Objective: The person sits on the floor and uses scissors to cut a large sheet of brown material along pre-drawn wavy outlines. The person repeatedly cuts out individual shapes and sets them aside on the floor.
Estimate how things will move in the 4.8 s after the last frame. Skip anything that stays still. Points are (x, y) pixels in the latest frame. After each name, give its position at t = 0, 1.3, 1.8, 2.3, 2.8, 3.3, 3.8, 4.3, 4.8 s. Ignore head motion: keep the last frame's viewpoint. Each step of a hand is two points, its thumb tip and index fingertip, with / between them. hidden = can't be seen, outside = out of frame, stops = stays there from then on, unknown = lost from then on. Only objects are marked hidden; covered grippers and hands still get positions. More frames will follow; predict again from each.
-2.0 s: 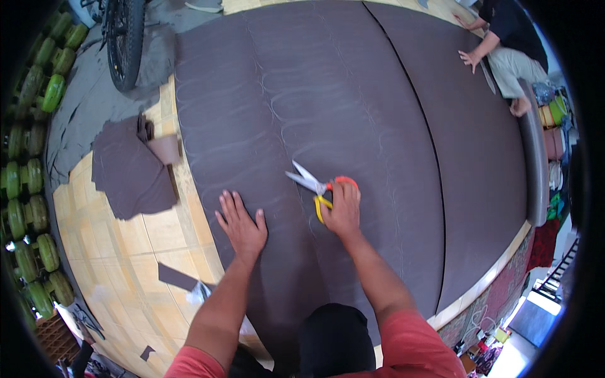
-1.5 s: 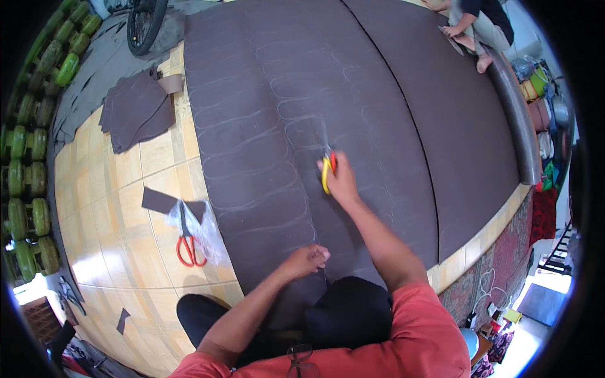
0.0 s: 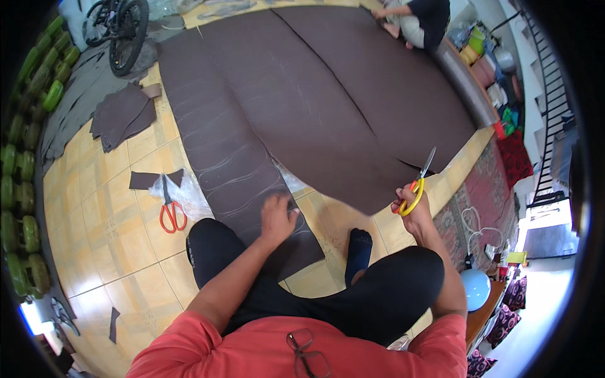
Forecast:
yellow and orange scissors: (417, 187) (393, 202) (390, 241) (384, 231) (382, 225) (380, 219) (375, 213) (364, 205) (362, 198)
brown sheet with drawn outlines: (302, 118) (328, 158) (333, 177) (336, 182) (338, 182) (341, 180) (343, 176) (343, 168) (341, 163)
left hand: (295, 209)/(287, 194) (341, 229)/(331, 223) (352, 224)/(356, 228) stops
right hand: (399, 188)/(403, 186) (387, 208)/(389, 210) (392, 247)/(394, 254) (385, 232)/(385, 243) (380, 225)/(382, 239) (380, 220)/(381, 234) (375, 213)/(375, 228) (362, 204)/(360, 220) (360, 196)/(359, 213)

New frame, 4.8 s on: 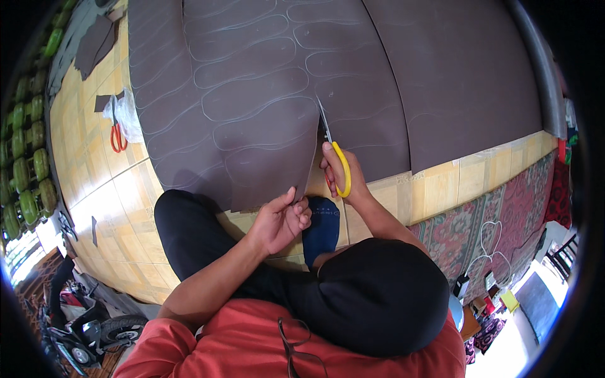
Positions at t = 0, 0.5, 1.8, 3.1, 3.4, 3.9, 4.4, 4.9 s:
yellow and orange scissors: (333, 146) (328, 135) (319, 94) (302, 49) (306, 38) (296, 17) (283, 2) (281, 8)
brown sheet with drawn outlines: (299, 85) (296, 82) (293, 63) (285, 41) (281, 38) (280, 31) (273, 32) (281, 30)
left hand: (289, 186)/(297, 199) (275, 187)/(281, 201) (244, 195)/(250, 208) (200, 205)/(202, 223) (194, 211)/(196, 228) (204, 218)/(209, 233) (231, 223)/(236, 238) (231, 11)/(216, 4)
right hand: (325, 143)/(323, 166) (318, 132)/(322, 157) (309, 90)/(315, 120) (291, 43)/(293, 72) (296, 34)/(303, 62) (285, 13)/(294, 40) outside/(283, 23) (274, 5)/(283, 27)

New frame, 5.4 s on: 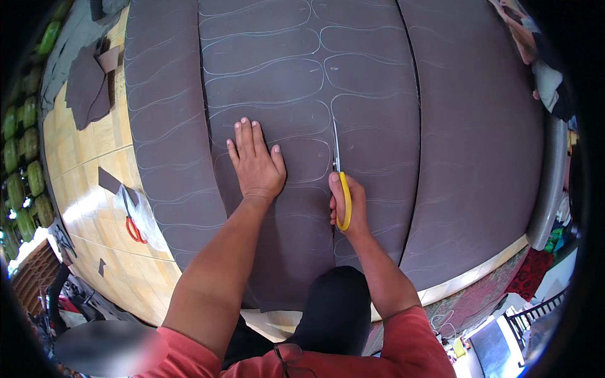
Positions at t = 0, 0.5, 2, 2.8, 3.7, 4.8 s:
yellow and orange scissors: (340, 175) (343, 161) (339, 84) (330, 42) (323, 27) outside
left hand: (275, 146)/(254, 121) (276, 153)/(256, 126) (280, 164)/(258, 138) (279, 166)/(259, 140) (252, 42)/(235, 26) (258, 49)/(238, 33)
right hand: (332, 169)/(333, 192) (334, 158)/(338, 183) (329, 78)/(334, 107) (321, 36)/(327, 68) (315, 22)/(318, 48) outside/(315, 10)

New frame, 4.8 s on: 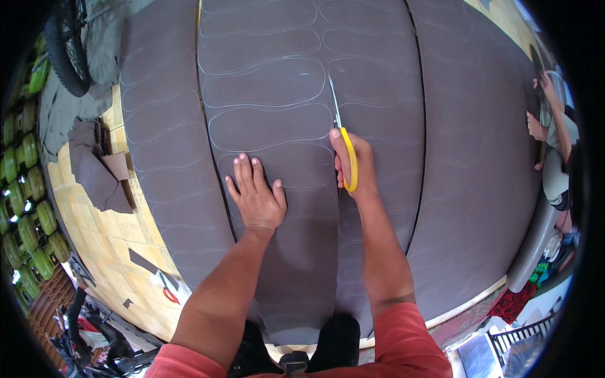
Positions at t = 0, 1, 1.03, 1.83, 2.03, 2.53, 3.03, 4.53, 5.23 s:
yellow and orange scissors: (341, 130) (332, 64) (332, 59) (328, 11) (329, 2) outside outside (352, 259) (359, 257)
right hand: (332, 129)/(336, 157) (320, 58)/(330, 90) (320, 53)/(330, 86) (319, 5)/(325, 33) outside/(325, 22) outside outside (346, 271)/(362, 259) (356, 266)/(372, 256)

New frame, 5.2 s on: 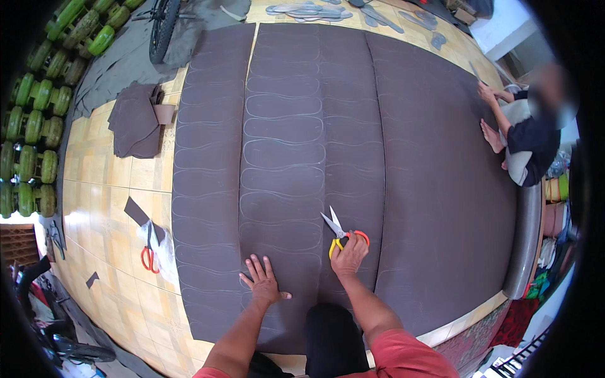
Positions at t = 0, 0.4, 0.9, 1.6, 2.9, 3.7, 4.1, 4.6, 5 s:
yellow and orange scissors: (341, 235) (341, 232) (374, 292) (367, 331) (373, 359) (366, 362) (362, 360) (363, 355) (366, 347)
brown sheet with drawn outlines: (352, 165) (352, 165) (352, 165) (339, 220) (356, 243) (358, 240) (359, 242) (357, 242) (354, 242)
large plain brown sheet: (444, 175) (444, 175) (465, 327) (445, 377) (449, 370) stops
left hand: (292, 298)/(262, 260) (282, 285)/(255, 247) (316, 327)/(303, 320) (334, 338)/(335, 340) (358, 340)/(354, 349) (361, 338)/(358, 348) (360, 340)/(355, 351) stops
right hand: (339, 245)/(353, 232) (340, 241)/(352, 231) (367, 300)/(383, 293) (373, 335)/(376, 329) (374, 359)/(364, 365) (369, 359)/(358, 364) (365, 355)/(354, 361) (365, 350)/(352, 356) (368, 346)/(354, 351)

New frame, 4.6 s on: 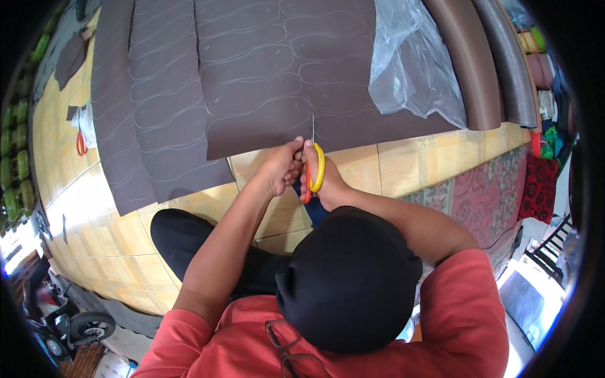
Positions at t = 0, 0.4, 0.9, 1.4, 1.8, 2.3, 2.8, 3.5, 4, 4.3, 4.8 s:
yellow and orange scissors: (314, 156) (314, 144) (319, 140) (319, 135) (311, 121) (310, 112) (312, 100) (301, 83) (299, 72) (298, 61) (292, 49)
brown sheet with drawn outlines: (293, 71) (294, 68) (296, 67) (295, 64) (291, 64) (290, 55) (288, 50) (287, 34) (291, 28) (292, 21) (293, 12)
left hand: (300, 137)/(296, 155) (296, 136)/(292, 155) (286, 142)/(282, 165) (277, 141)/(274, 166) (276, 143)/(273, 170) (270, 145)/(266, 171) (263, 145)/(259, 171) (251, 144)/(246, 173) (245, 148)/(241, 177) (241, 148)/(237, 178) (232, 150)/(229, 180)
right hand: (309, 139)/(299, 167) (312, 133)/(302, 161) (318, 129)/(310, 156) (313, 127)/(313, 153) (305, 116)/(303, 143) (305, 102)/(300, 129) (306, 92)/(307, 120) (296, 72)/(294, 99) (293, 62)/(293, 89) (291, 54)/(293, 81) (286, 39)/(283, 66)

